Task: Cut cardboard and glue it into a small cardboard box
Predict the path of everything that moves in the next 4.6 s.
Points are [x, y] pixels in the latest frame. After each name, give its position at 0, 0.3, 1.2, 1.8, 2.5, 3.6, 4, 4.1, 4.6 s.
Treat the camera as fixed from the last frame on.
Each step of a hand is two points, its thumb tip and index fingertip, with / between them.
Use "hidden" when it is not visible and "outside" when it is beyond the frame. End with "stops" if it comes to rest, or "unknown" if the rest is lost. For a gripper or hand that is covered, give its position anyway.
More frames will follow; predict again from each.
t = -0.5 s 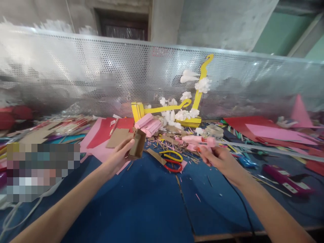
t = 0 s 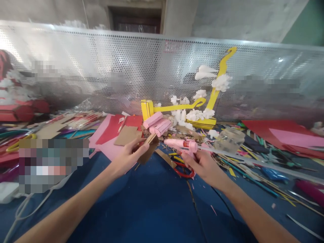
small brown cardboard box: [148, 148] [150, 149] [149, 151] [149, 150] [144, 140] stops
pink hot glue gun: [186, 146] [186, 148] [186, 148] [183, 148] [172, 138] stops
left hand: [148, 144]/[150, 140] [151, 150]/[149, 140] [150, 145]/[150, 144] [150, 146]/[150, 143] [143, 135]/[144, 137] [146, 136]/[147, 139] stops
right hand: [181, 153]/[190, 166] [183, 154]/[194, 167] [181, 155]/[193, 166] [179, 153]/[189, 165] [167, 141]/[173, 151] [168, 143]/[169, 144] [168, 142]/[170, 146] stops

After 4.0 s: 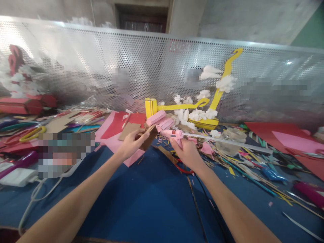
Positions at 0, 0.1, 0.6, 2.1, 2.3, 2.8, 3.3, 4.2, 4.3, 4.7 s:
pink hot glue gun: [175, 136] [175, 136] [176, 135] [173, 138] [174, 136] [173, 138] [170, 140] [167, 144] stops
right hand: [171, 139]/[173, 143] [171, 139]/[173, 144] [172, 139]/[173, 143] [170, 142]/[174, 150] [171, 141]/[173, 148] [169, 143]/[173, 150] [168, 145]/[175, 153] unknown

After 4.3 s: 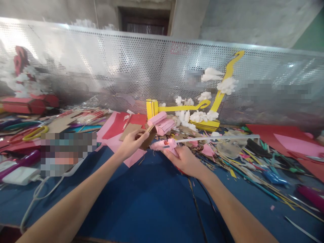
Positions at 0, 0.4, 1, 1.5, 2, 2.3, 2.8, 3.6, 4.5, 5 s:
pink hot glue gun: [168, 145] [168, 145] [175, 138] [178, 136] [176, 137] [173, 139] [175, 138] [168, 145] [178, 136] [244, 159]
right hand: [164, 152]/[174, 161] [164, 151]/[176, 160] [172, 143]/[178, 151] [175, 140]/[176, 146] [172, 142]/[176, 150] [170, 144]/[178, 153] [171, 143]/[179, 151] [164, 152]/[178, 160] [174, 140]/[179, 150] [239, 161]/[242, 177]

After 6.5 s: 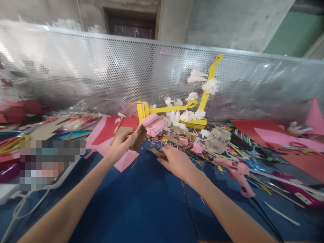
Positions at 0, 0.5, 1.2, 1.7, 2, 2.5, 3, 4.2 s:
small brown cardboard box: [138, 138] [137, 135] [150, 151] [151, 152] [151, 151] stops
narrow brown cardboard strip: [158, 154] [165, 157] [159, 150] [158, 152] [157, 151] [156, 151] stops
left hand: [137, 133]/[138, 134] [136, 132]/[136, 131] [152, 153]/[150, 141] [153, 154]/[150, 142] [152, 154]/[150, 142] [153, 153]/[150, 142] [152, 154]/[150, 141] [152, 153]/[148, 140]
right hand: [161, 159]/[161, 157] [165, 156]/[162, 159] [159, 151]/[162, 156] [158, 153]/[161, 157] [158, 152]/[161, 157] [158, 151]/[160, 156] [158, 151]/[160, 156] [153, 159]/[159, 163]

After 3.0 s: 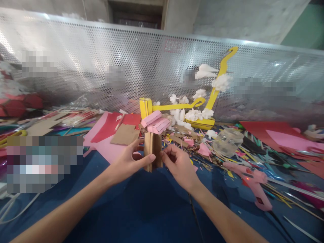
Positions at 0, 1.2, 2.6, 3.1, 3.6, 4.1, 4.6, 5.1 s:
small brown cardboard box: [152, 151] [151, 150] [155, 157] [154, 157] [154, 157] [154, 158] [155, 158] [156, 154]
narrow brown cardboard strip: [158, 151] [157, 149] [162, 156] stops
left hand: [154, 155]/[152, 141] [154, 155]/[150, 140] [160, 164]/[157, 147] [159, 163]/[157, 145] [159, 164]/[156, 146] [159, 165]/[157, 147] [161, 166]/[158, 147] [148, 148]/[154, 145]
right hand: [161, 152]/[163, 157] [155, 160]/[161, 165] [164, 148]/[166, 153] [164, 148]/[166, 152] [163, 149]/[165, 152] [163, 150]/[166, 154] [164, 150]/[167, 154] [165, 151]/[166, 152]

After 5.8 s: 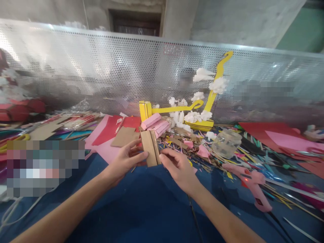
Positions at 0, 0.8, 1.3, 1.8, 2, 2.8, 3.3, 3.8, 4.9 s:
small brown cardboard box: [150, 148] [149, 152] [150, 151] [149, 150] [149, 150] [151, 161] [152, 155] [154, 149] [155, 150]
narrow brown cardboard strip: [156, 148] [156, 151] [156, 150] [155, 149] [156, 149] [158, 164] [158, 160] hidden hidden
left hand: [150, 152]/[149, 141] [155, 160]/[151, 145] [154, 159]/[149, 143] [154, 157]/[149, 142] [154, 158]/[148, 143] [154, 155]/[154, 148] [153, 157]/[151, 144] [148, 160]/[153, 160] [146, 159]/[151, 158]
right hand: [160, 155]/[160, 160] [156, 157]/[161, 170] [157, 156]/[160, 169] [157, 156]/[160, 172] [156, 157]/[160, 171] [157, 156]/[156, 162] [158, 156]/[154, 159] [157, 161]/[154, 160] [158, 160]/[156, 159]

